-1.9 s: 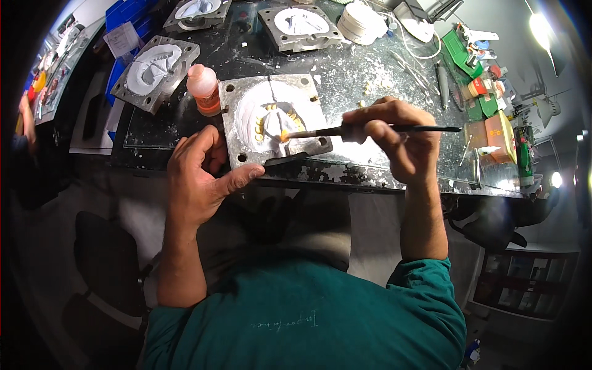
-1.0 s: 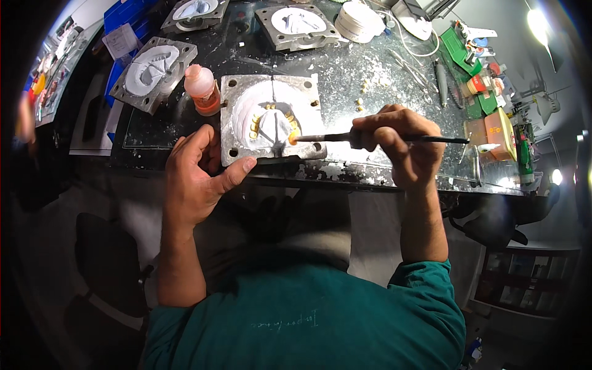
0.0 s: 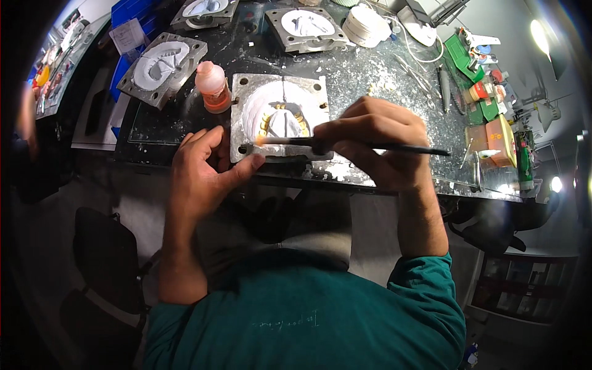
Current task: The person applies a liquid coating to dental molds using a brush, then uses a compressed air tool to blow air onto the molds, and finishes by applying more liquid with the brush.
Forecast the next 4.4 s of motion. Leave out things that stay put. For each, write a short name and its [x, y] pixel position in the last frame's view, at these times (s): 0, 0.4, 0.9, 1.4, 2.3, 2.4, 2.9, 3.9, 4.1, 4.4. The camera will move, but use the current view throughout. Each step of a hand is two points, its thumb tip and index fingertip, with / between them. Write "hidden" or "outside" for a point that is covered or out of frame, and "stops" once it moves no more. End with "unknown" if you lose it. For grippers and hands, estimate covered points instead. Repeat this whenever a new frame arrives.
square metal dental flask with plaster mold and teeth: [280, 117] [280, 117] [281, 117] [281, 117] [279, 118] [278, 117] [285, 117] [246, 147] [239, 186] [262, 209]
black-handled brush with orange bristles: [350, 144] [348, 139] [347, 83] [352, 77] [389, 132] [392, 133] [343, 89] [427, 165] [404, 207] [381, 239]
left hand: [264, 162]/[223, 161] [264, 162]/[219, 163] [264, 161]/[220, 164] [265, 161]/[223, 163] [259, 158]/[230, 156] [257, 156]/[234, 153] [236, 131]/[234, 139] [164, 115]/[229, 74] [168, 152]/[226, 109] [197, 171]/[257, 138]
right hand: [328, 149]/[324, 132] [322, 141]/[318, 129] [323, 91]/[318, 82] [334, 74]/[332, 75] [385, 118]/[372, 118] [386, 121]/[374, 121] [378, 92]/[349, 79] [451, 195]/[434, 172] [436, 212]/[418, 187] [367, 241]/[366, 224]

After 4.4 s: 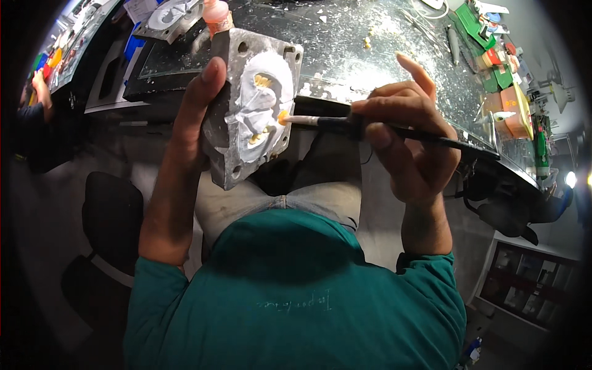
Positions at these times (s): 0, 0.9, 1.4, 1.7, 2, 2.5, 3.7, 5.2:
square metal dental flask with plaster mold and teeth: [254, 106] [266, 109] [266, 111] [270, 114] [262, 116] [262, 123] [253, 101] [259, 96]
black-handled brush with orange bristles: [381, 129] [417, 98] [392, 91] [388, 75] [412, 74] [390, 112] [375, 98] [359, 121]
left hand: [192, 54]/[254, 44] [216, 47]/[273, 56] [235, 52]/[282, 62] [245, 50]/[297, 68] [238, 51]/[296, 71] [264, 75]/[323, 106] [229, 117]/[215, 67] [200, 44]/[249, 36]
right hand: [365, 131]/[362, 108] [389, 97]/[385, 94] [364, 95]/[361, 88] [367, 81]/[367, 75] [397, 66]/[393, 62] [388, 126]/[382, 110] [395, 105]/[378, 85] [374, 147]/[361, 117]

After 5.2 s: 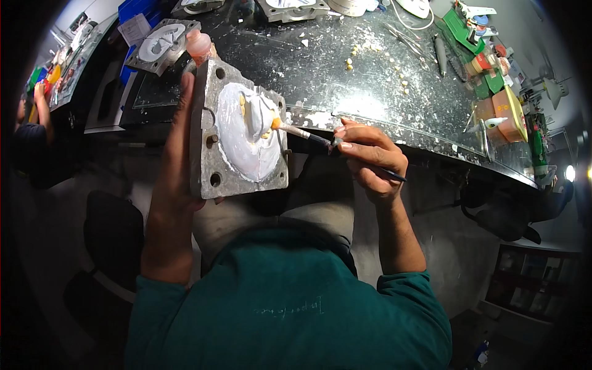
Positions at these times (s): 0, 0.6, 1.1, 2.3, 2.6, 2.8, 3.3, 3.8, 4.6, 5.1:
square metal dental flask with plaster mold and teeth: [240, 132] [244, 130] [245, 129] [243, 137] [238, 141] [236, 143] [241, 153] [256, 154] [267, 158] [275, 151]
black-handled brush with orange bristles: [339, 148] [339, 154] [339, 161] [339, 166] [355, 150] [357, 148] [357, 146] [358, 166] [364, 140] [338, 133]
left hand: [180, 88]/[228, 71] [190, 69]/[250, 72] [195, 73]/[255, 81] [190, 92]/[245, 84] [178, 106]/[214, 83] [180, 120]/[211, 99] [191, 121]/[225, 104] [201, 119]/[236, 103] [212, 111]/[258, 105] [229, 100]/[284, 103]
right hand: [356, 172]/[339, 144] [357, 179]/[336, 159] [359, 184]/[338, 167] [351, 187]/[334, 164] [372, 173]/[354, 147] [377, 170]/[362, 142] [362, 162]/[358, 133] [374, 173]/[359, 141] [384, 153]/[367, 126] [352, 149]/[338, 123]

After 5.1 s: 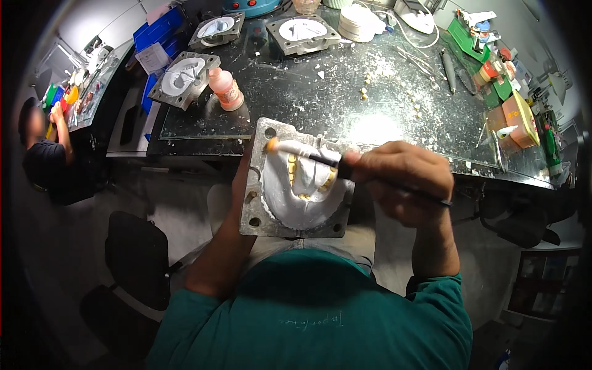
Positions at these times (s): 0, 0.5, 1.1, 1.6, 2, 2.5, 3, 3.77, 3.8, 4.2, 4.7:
square metal dental flask with plaster mold and teeth: [299, 181] [298, 181] [289, 170] [283, 162] [280, 161] [280, 171] [280, 155] [273, 137] stops
black-handled brush with orange bristles: [357, 169] [364, 189] [369, 205] [386, 211] [387, 154] [378, 169] [395, 153] [357, 143] [358, 143] [365, 145] [365, 163]
left hand: [253, 134]/[306, 136] [252, 140]/[293, 135] [251, 150]/[291, 139] [242, 152]/[288, 130] [211, 160]/[268, 126] [204, 155]/[274, 127] [244, 167]/[251, 112] [235, 114]/[266, 99] [231, 116]/[264, 97] [250, 91]/[296, 105] [251, 90]/[288, 99]
right hand: [370, 183]/[356, 162] [395, 192]/[364, 163] [397, 219]/[368, 199] [422, 209]/[386, 187] [418, 169]/[400, 143] [410, 181]/[393, 155] [416, 160]/[401, 137] [371, 160]/[370, 141] [371, 161]/[370, 142] [372, 156]/[372, 146] [379, 167]/[374, 160]

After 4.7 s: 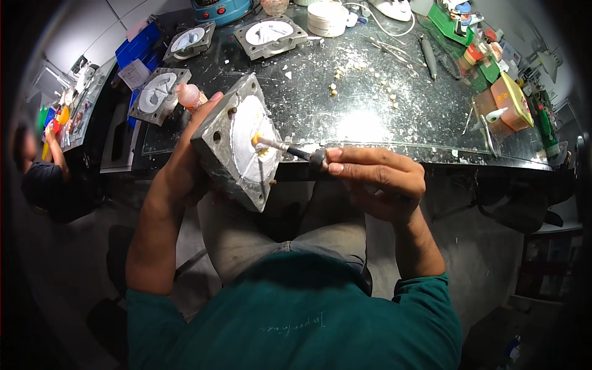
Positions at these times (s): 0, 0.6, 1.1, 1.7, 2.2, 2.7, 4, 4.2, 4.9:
square metal dental flask with plaster mold and teeth: [240, 142] [238, 143] [236, 142] [239, 148] [256, 132] [266, 119] [223, 131] stops
black-handled brush with orange bristles: [327, 163] [327, 147] [331, 132] [319, 133] [340, 120] [335, 86] [318, 167] [315, 173] [314, 181]
left hand: [211, 102]/[252, 105] [213, 100]/[254, 111] [215, 99]/[253, 111] [199, 103]/[254, 111] [210, 112]/[268, 95] [225, 115]/[272, 88] [173, 163]/[181, 97] [179, 162]/[184, 94] unknown
right hand: [345, 165]/[334, 160] [343, 157]/[335, 143] [348, 147]/[339, 127] [335, 148]/[325, 129] [365, 154]/[363, 127] [378, 120]/[358, 92] [325, 185]/[316, 174] [315, 186]/[311, 181] [317, 191]/[311, 191]

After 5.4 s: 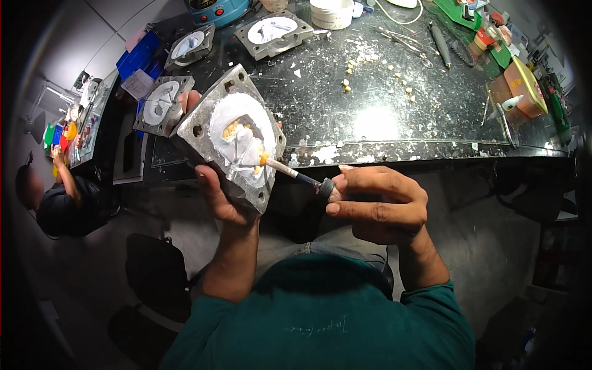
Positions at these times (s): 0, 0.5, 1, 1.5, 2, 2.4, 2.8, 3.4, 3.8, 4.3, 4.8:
square metal dental flask with plaster mold and teeth: [233, 138] [230, 141] [232, 145] [238, 147] [236, 147] [249, 137] [252, 138] [254, 135] [258, 133] [261, 132] [254, 135]
black-handled brush with orange bristles: [333, 192] [336, 197] [349, 179] [335, 158] [323, 156] [374, 126] [361, 152] [346, 136] [350, 141] [352, 138] [351, 126]
left hand: [184, 170]/[188, 104] [174, 171]/[192, 113] [172, 171]/[197, 116] [175, 171]/[201, 118] [181, 179]/[206, 118] [192, 139]/[223, 102] [200, 126]/[241, 101] [209, 127]/[239, 104] [217, 122]/[241, 100] [219, 114]/[256, 100] [205, 105]/[251, 93]
right hand: [342, 201]/[331, 207] [341, 207]/[338, 209] [357, 200]/[349, 187] [363, 179]/[327, 162] [338, 173]/[315, 156] [395, 145]/[376, 116] [376, 161]/[359, 141] [363, 145]/[347, 130] [365, 154]/[347, 144] [374, 152]/[350, 137] [367, 138]/[344, 119]

